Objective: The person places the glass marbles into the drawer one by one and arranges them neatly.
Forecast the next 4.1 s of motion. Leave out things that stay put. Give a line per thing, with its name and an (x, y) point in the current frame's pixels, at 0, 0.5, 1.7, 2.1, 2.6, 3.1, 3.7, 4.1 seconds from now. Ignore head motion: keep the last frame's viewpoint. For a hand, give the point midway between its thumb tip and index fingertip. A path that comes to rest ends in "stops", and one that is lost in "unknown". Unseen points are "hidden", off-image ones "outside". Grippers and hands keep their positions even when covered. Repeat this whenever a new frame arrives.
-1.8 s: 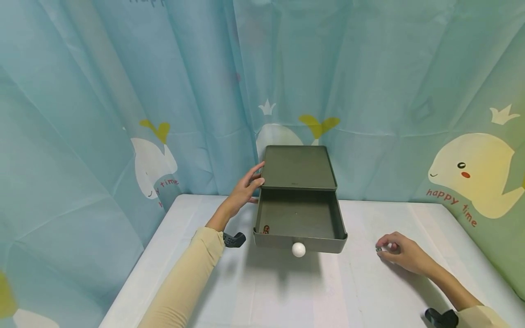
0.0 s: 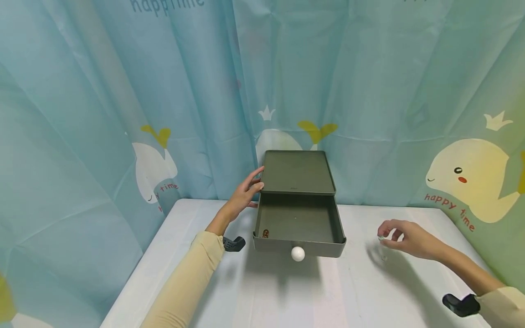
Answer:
dark green glass marble: (381, 239) (383, 235) (383, 203) (379, 193) (372, 188) (347, 184) (313, 181) (290, 185)
right hand: (382, 242) (384, 238) (385, 208) (381, 198) (375, 194) (349, 190) (314, 186) (290, 190)

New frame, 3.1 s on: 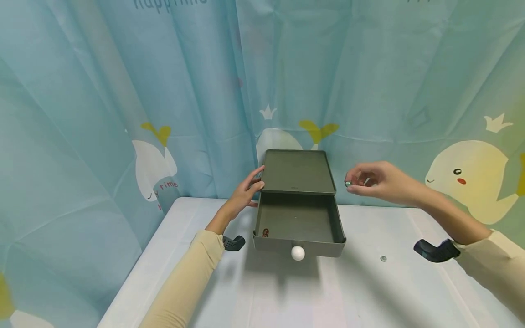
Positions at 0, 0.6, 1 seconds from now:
dark green glass marble: (348, 184) (314, 181) (291, 185)
right hand: (350, 190) (315, 185) (291, 189)

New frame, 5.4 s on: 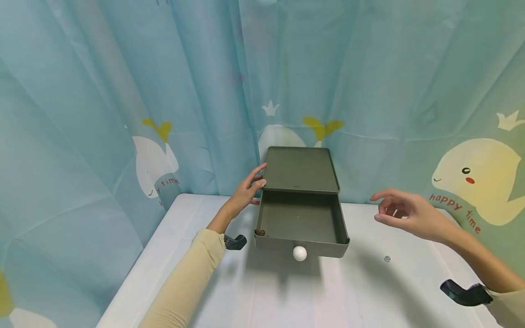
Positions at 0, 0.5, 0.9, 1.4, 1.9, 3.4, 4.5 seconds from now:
right hand: (375, 213) (383, 232) (388, 246) (391, 258) (389, 263) (389, 263) (392, 257)

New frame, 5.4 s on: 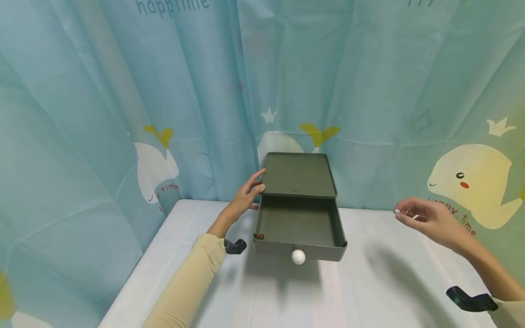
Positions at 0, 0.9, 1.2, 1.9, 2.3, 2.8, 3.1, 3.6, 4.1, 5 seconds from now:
clear glass marble: (396, 211) (390, 204) (383, 200) (351, 196) (326, 194) (299, 195) (285, 198) (272, 206) (270, 208) (268, 237)
right hand: (398, 218) (392, 210) (385, 206) (355, 201) (330, 199) (302, 199) (288, 201) (274, 209) stops

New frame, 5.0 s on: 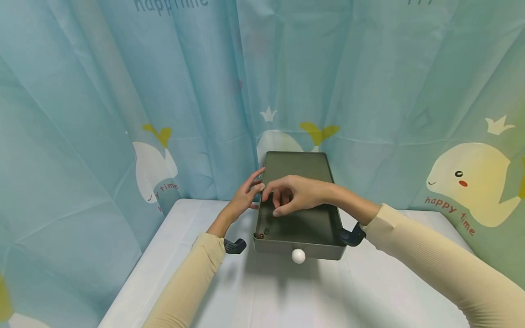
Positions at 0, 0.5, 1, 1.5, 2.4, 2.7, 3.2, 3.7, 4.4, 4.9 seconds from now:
right hand: (270, 209) (277, 210) (294, 214) (313, 221) (331, 245) (325, 260) (308, 269) (297, 266) (294, 262) (295, 257)

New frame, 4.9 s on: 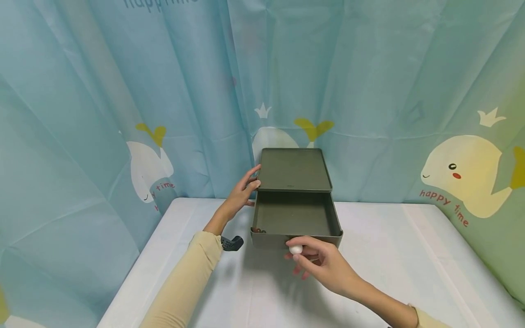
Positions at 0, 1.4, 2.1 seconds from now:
olive green drawer with white knob: (296, 222) (294, 201) (294, 199)
right hand: (291, 253) (289, 210) (289, 207)

